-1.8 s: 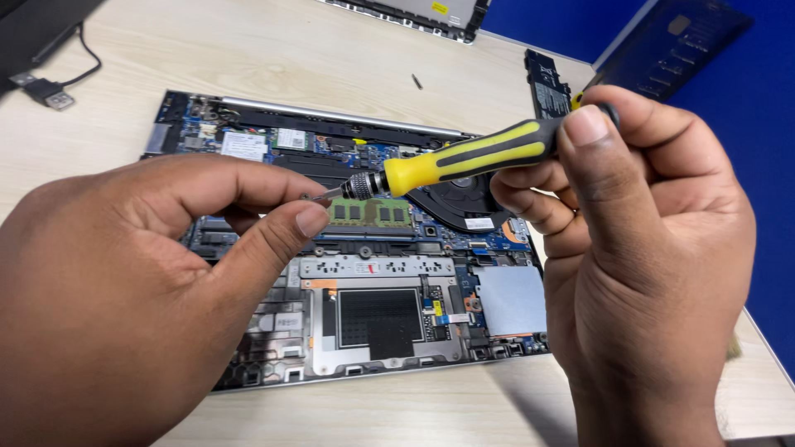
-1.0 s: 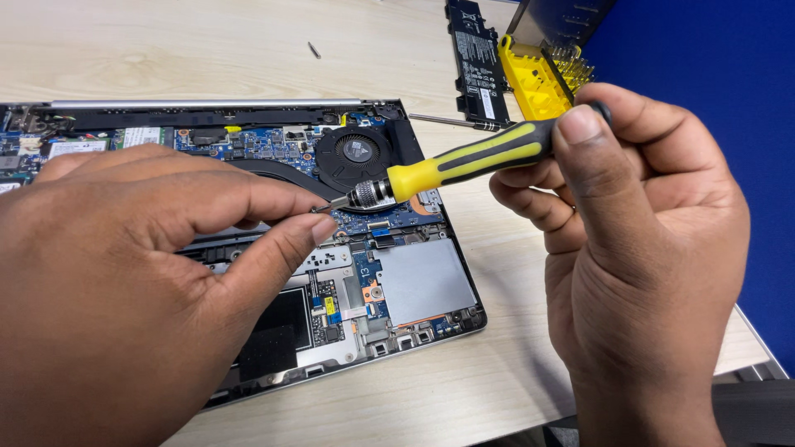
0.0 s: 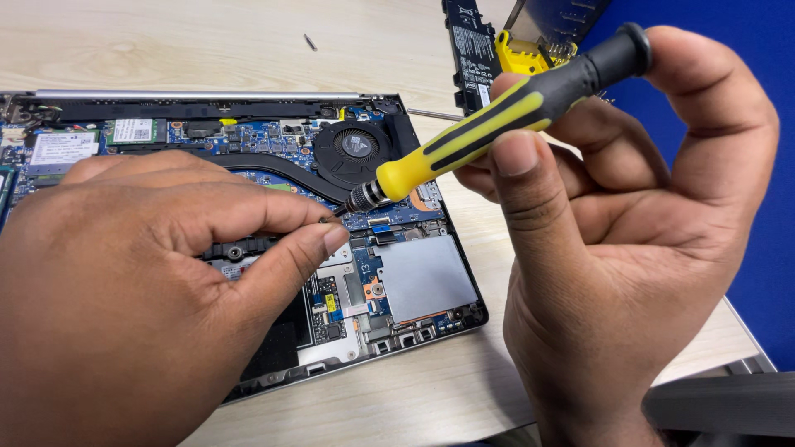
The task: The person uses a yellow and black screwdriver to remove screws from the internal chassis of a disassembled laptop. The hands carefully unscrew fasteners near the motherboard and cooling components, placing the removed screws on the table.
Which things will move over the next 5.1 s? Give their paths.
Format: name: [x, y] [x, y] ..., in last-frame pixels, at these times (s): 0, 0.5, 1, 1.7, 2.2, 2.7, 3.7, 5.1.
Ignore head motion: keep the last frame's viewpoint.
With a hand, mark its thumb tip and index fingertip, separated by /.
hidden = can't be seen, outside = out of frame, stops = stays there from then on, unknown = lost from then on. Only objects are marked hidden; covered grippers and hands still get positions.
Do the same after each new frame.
yellow and black screwdriver: [491, 129] [506, 123] [574, 126] [505, 143] [502, 139] [480, 138] [482, 137] [483, 129]
small black screw: [327, 220] [338, 222] [459, 219] [426, 234] [426, 234] [421, 231] [423, 234] hidden
left hand: [326, 241]/[311, 232] [333, 244]/[321, 222] [390, 348]/[390, 276] [385, 383]/[384, 297] [385, 391]/[382, 301] [384, 390]/[383, 300] [381, 388]/[383, 298] [361, 387]/[377, 291]
right hand: [511, 135]/[657, 50] [506, 136]/[683, 37] [563, 151]/[709, 59] [489, 162]/[597, 65] [487, 162]/[591, 65] [463, 161]/[553, 61] [459, 143]/[517, 60] [447, 147]/[500, 77]

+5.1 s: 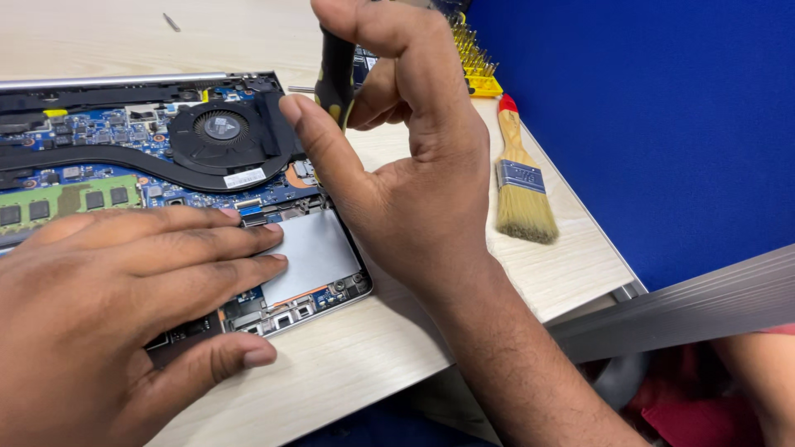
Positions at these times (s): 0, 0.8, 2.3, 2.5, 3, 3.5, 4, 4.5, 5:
yellow and black screwdriver: [333, 87] [328, 99] [328, 102] [326, 99] [323, 100] [336, 112] [343, 91] [327, 101] [336, 96]
left hand: [263, 364]/[273, 267] [260, 388]/[269, 266] [258, 386]/[266, 264] [264, 389]/[267, 263] [258, 390]/[267, 263] [266, 371]/[264, 263] [254, 333]/[210, 321] [254, 345]/[191, 339] [251, 345]/[194, 333]
right hand: [302, 109]/[336, 32] [303, 104]/[347, 45] [312, 115]/[365, 70] [311, 102]/[367, 66] [329, 91]/[355, 54] [326, 96]/[372, 53] [324, 103]/[381, 44] [347, 93]/[366, 41] [314, 100]/[374, 52]

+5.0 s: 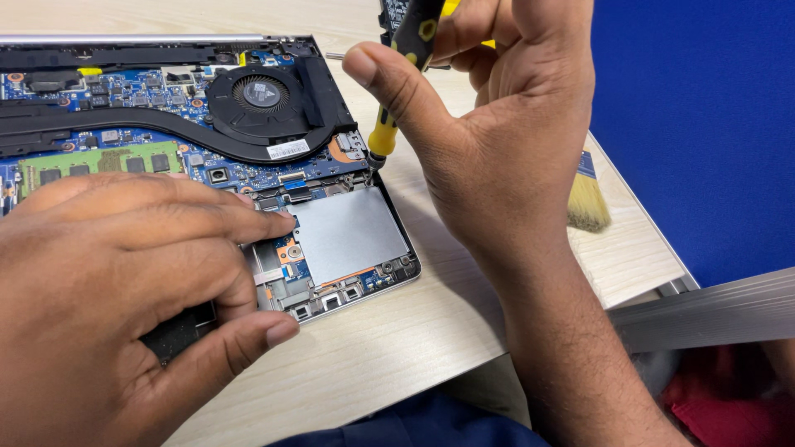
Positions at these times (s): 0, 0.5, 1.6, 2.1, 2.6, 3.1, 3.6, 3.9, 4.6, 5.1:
yellow and black screwdriver: [402, 68] [392, 76] [398, 75] [306, 79] [142, 46] [232, 61] [194, 69] [198, 69] [177, 64] hidden
left hand: [291, 335]/[232, 318] [287, 337]/[229, 319] [268, 280]/[233, 266] [167, 259]/[145, 237] outside outside outside outside outside outside
right hand: [377, 71]/[454, 19] [416, 63]/outside [407, 77]/[462, 3] [305, 40]/outside outside [238, 8]/outside [176, 2]/outside [187, 14]/outside [164, 5]/outside unknown

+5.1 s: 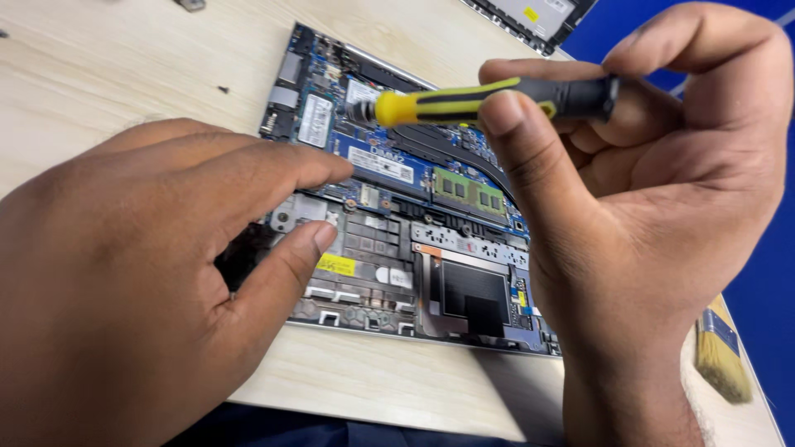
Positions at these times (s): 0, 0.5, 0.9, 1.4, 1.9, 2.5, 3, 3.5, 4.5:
yellow and black screwdriver: [466, 104] [143, 88] [12, 87] [6, 86] [86, 77] [511, 163] [615, 213] [613, 216] [612, 222]
small black screw: [224, 89] [224, 89] [224, 89] [224, 89] [1, 39] [377, 84] [482, 159] hidden hidden
left hand: [314, 240]/[325, 167] [210, 275]/[200, 215] [230, 314]/[181, 300] [226, 323]/[164, 316] [197, 291]/[179, 245] [283, 122]/[286, 109] [435, 174]/[428, 160] [477, 190]/[464, 167] [454, 196]/[429, 196]
right hand: [503, 97]/[621, 68] [209, 120]/[291, 113] [86, 130]/[168, 127] [64, 128]/[163, 128] [157, 113]/[240, 125] [561, 191]/[616, 217] [684, 221]/[712, 229] [687, 221]/[712, 228] [674, 223]/[703, 233]

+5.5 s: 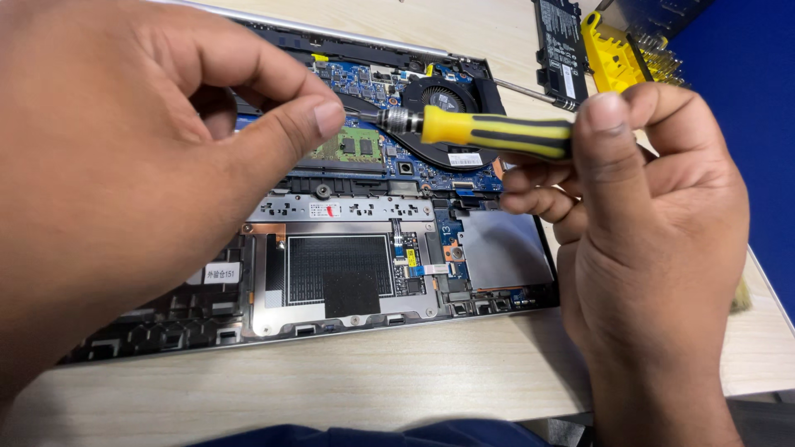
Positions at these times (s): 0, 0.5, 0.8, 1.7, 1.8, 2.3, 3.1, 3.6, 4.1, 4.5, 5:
yellow and black screwdriver: [497, 132] [525, 95] [519, 100] [548, 62] [550, 60] [549, 66] [480, 97] [475, 99] stops
small black screw: hidden hidden [342, 73] [368, 89] [372, 88] [381, 100] [380, 196] [377, 198] stops
left hand: [329, 107]/[321, 105] [328, 70]/[333, 114] [330, 62]/[345, 95] [357, 88]/[373, 122] [359, 88]/[379, 120] [354, 104]/[375, 113] [295, 220]/[287, 187] [288, 218]/[287, 194] [295, 216]/[280, 132] [293, 225]/[274, 101] [293, 229]/[274, 101]
right hand: [611, 103]/[603, 115] [667, 83]/[614, 95] [664, 89]/[612, 101] [641, 85]/[673, 1] [638, 79]/[659, 20] [629, 84]/[640, 40] [497, 101]/outside [493, 101]/outside [489, 94]/outside [490, 96]/[590, 0] [503, 130]/[586, 26]

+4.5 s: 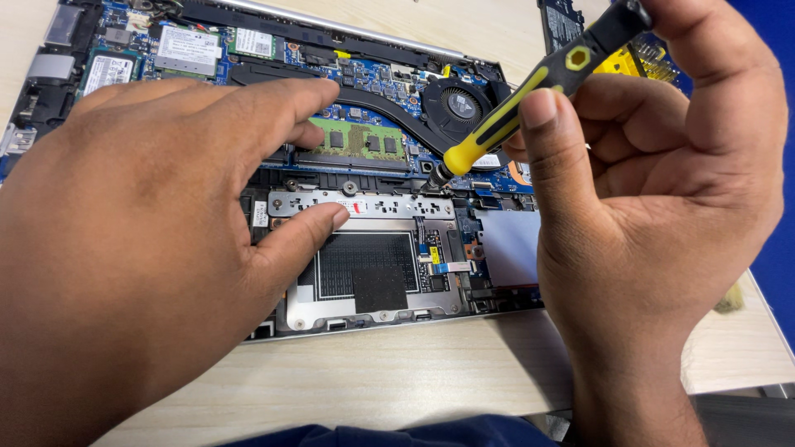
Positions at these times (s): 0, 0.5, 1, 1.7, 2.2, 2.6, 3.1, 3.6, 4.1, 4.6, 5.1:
yellow and black screwdriver: [522, 103] [520, 105] [520, 105] [519, 105] [511, 95] [500, 91] [499, 89] [498, 102] [494, 90] [506, 85] [500, 92]
right hand: [538, 101]/[646, 15] [549, 135]/[644, 40] [536, 107]/[650, 12] [537, 101]/[652, 6] [559, 92]/[629, 34] [547, 80]/[615, 33] [559, 64]/[632, 17] [547, 70]/[625, 17] [546, 67]/[629, 16] [538, 70]/[624, 14] [526, 74]/[615, 13]

